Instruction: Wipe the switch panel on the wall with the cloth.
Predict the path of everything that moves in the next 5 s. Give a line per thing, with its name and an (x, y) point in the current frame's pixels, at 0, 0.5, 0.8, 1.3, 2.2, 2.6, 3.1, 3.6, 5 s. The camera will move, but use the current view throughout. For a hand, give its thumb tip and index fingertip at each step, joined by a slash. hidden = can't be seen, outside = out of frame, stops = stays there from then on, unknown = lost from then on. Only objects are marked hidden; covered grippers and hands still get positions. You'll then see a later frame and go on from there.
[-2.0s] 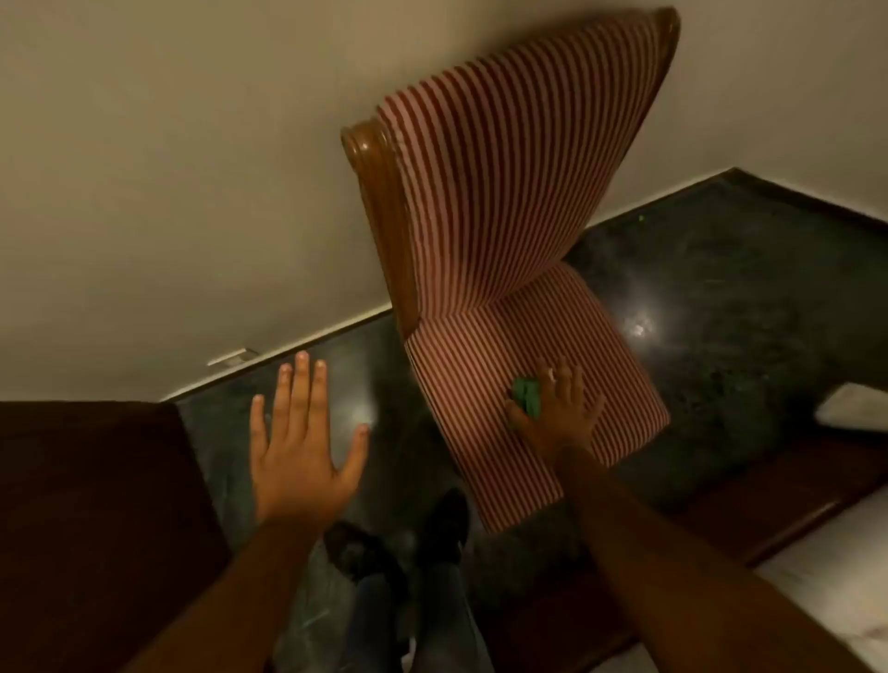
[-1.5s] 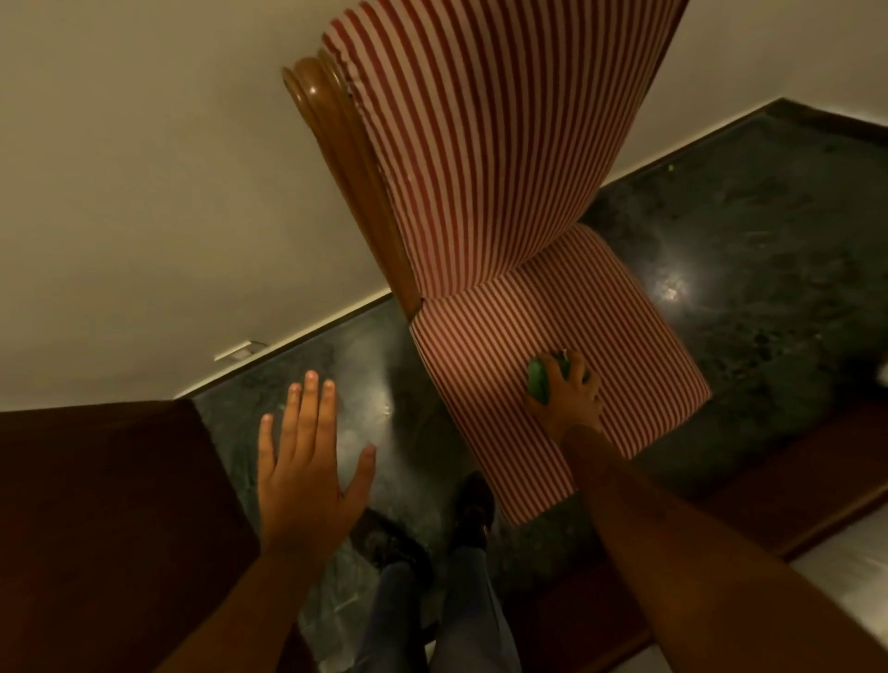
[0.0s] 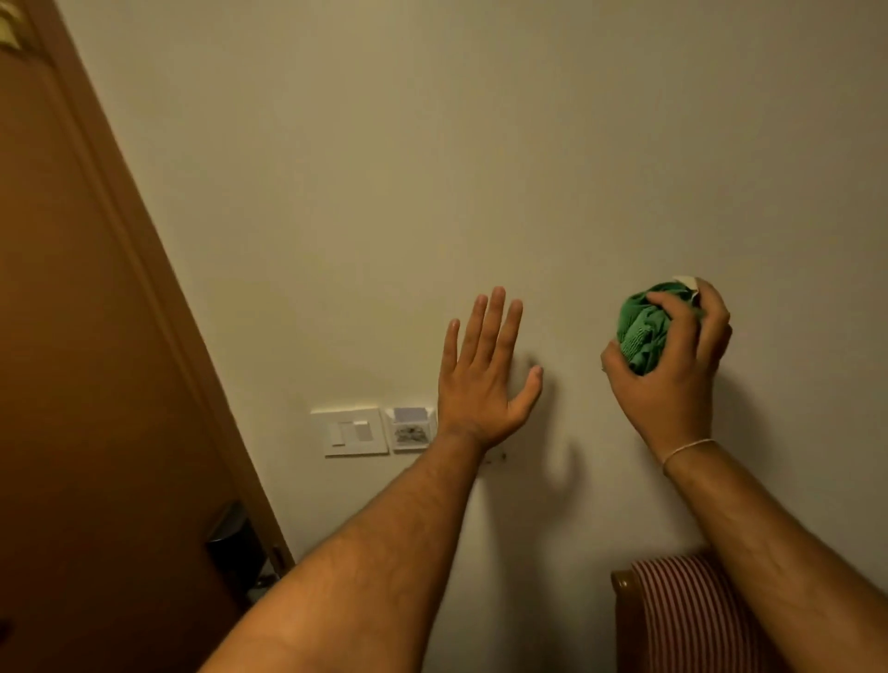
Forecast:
green cloth: (652, 325) (572, 350) (500, 365) (441, 423) (405, 433) (416, 455) (400, 444) (390, 442) (408, 433)
left hand: (532, 362)/(506, 296) (398, 314)/(364, 256) (374, 315)/(345, 263) (361, 319)/(338, 271) stops
right hand: (615, 346)/(650, 301) (541, 372)/(568, 325) (477, 387)/(497, 343) (420, 442)/(441, 403) (388, 438)/(419, 399) (409, 476)/(424, 425) (381, 455)/(406, 412) (384, 462)/(392, 412) (405, 443)/(429, 404)

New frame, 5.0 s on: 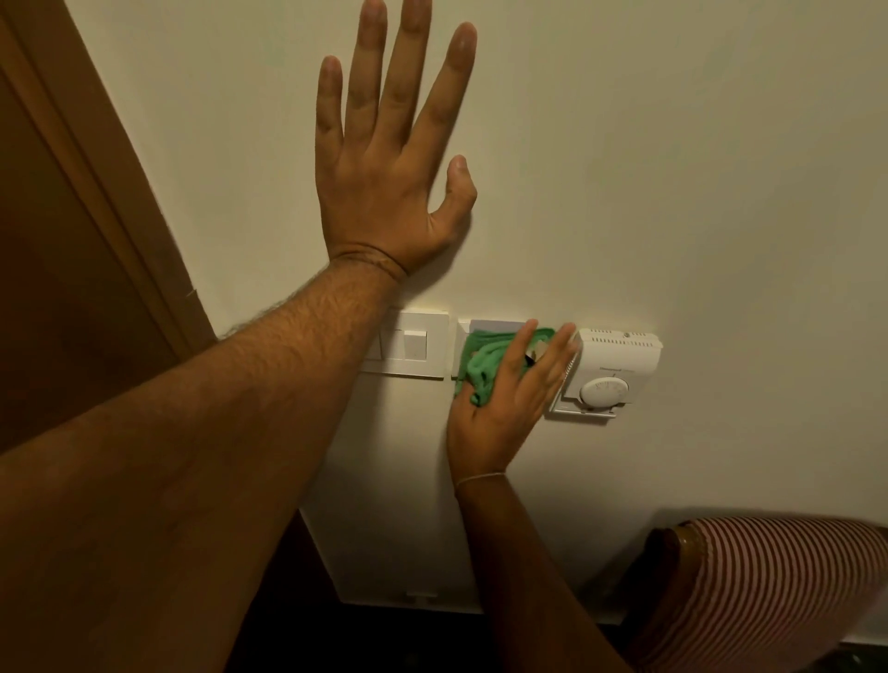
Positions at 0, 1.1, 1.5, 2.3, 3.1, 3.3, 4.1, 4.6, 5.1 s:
green cloth: (499, 362) (490, 356) (485, 382) (465, 365) (433, 370) (450, 385) (495, 378) (476, 394) (473, 384)
left hand: (448, 150)/(424, 31) (448, 169)/(421, 52) (449, 169)/(421, 53) (445, 169)/(418, 54) (441, 165)/(412, 56) (443, 162)/(413, 56) (442, 159)/(409, 62) stops
right hand: (478, 371)/(545, 322) (459, 364)/(499, 311) (455, 394)/(497, 338) (433, 379)/(469, 317) (401, 383)/(410, 322) (432, 401)/(450, 344) (474, 392)/(525, 337) (457, 415)/(498, 353) (452, 405)/(497, 339)

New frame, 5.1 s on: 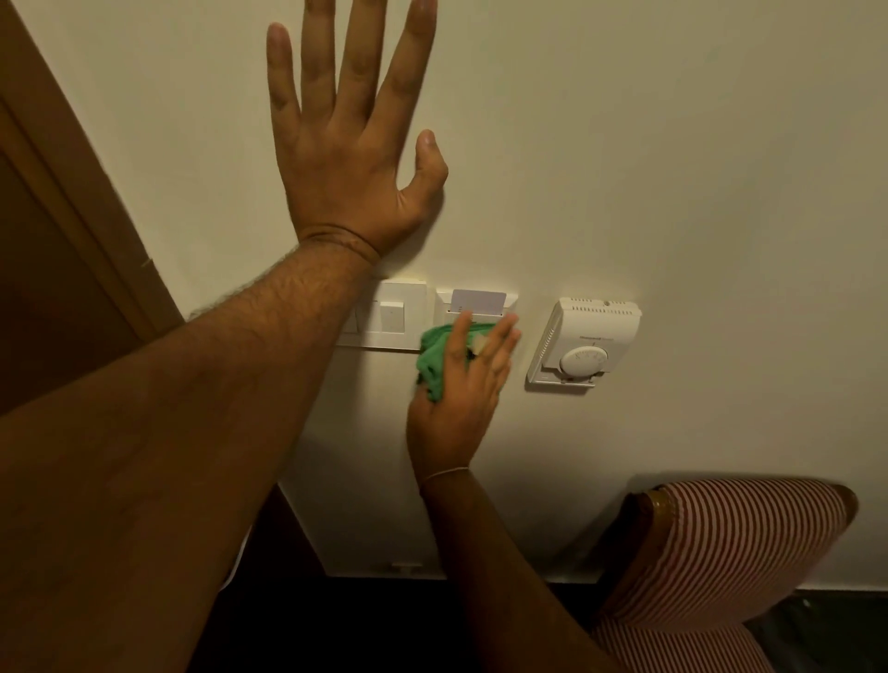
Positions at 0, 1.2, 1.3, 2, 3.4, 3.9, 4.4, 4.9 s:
green cloth: (452, 357) (424, 339) (444, 339) (438, 346) (465, 354) (444, 293) (569, 131) (783, 167)
left hand: (414, 118)/(377, 3) (414, 119)/(377, 2) (413, 120)/(377, 1) (412, 119)/outside (414, 121)/outside (416, 132)/outside (430, 145)/outside (590, 231)/(603, 65)
right hand: (432, 378)/(476, 309) (405, 354)/(437, 291) (420, 355)/(461, 289) (408, 357)/(422, 298) (430, 367)/(464, 303) (424, 318)/(444, 234) (537, 190)/outside (727, 222)/outside

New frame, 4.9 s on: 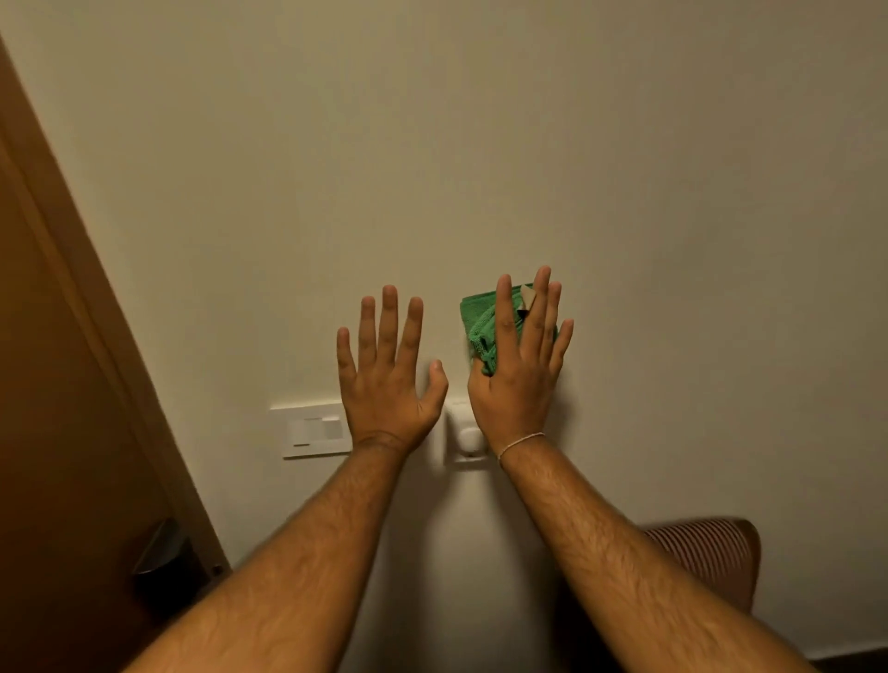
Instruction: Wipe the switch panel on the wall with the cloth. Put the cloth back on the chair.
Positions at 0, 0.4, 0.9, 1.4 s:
green cloth: (497, 325) (665, 471) outside outside
left hand: (432, 361)/(404, 294) (591, 500)/(573, 434) outside/(702, 623) outside
right hand: (489, 350)/(518, 276) (642, 491)/(687, 428) outside outside

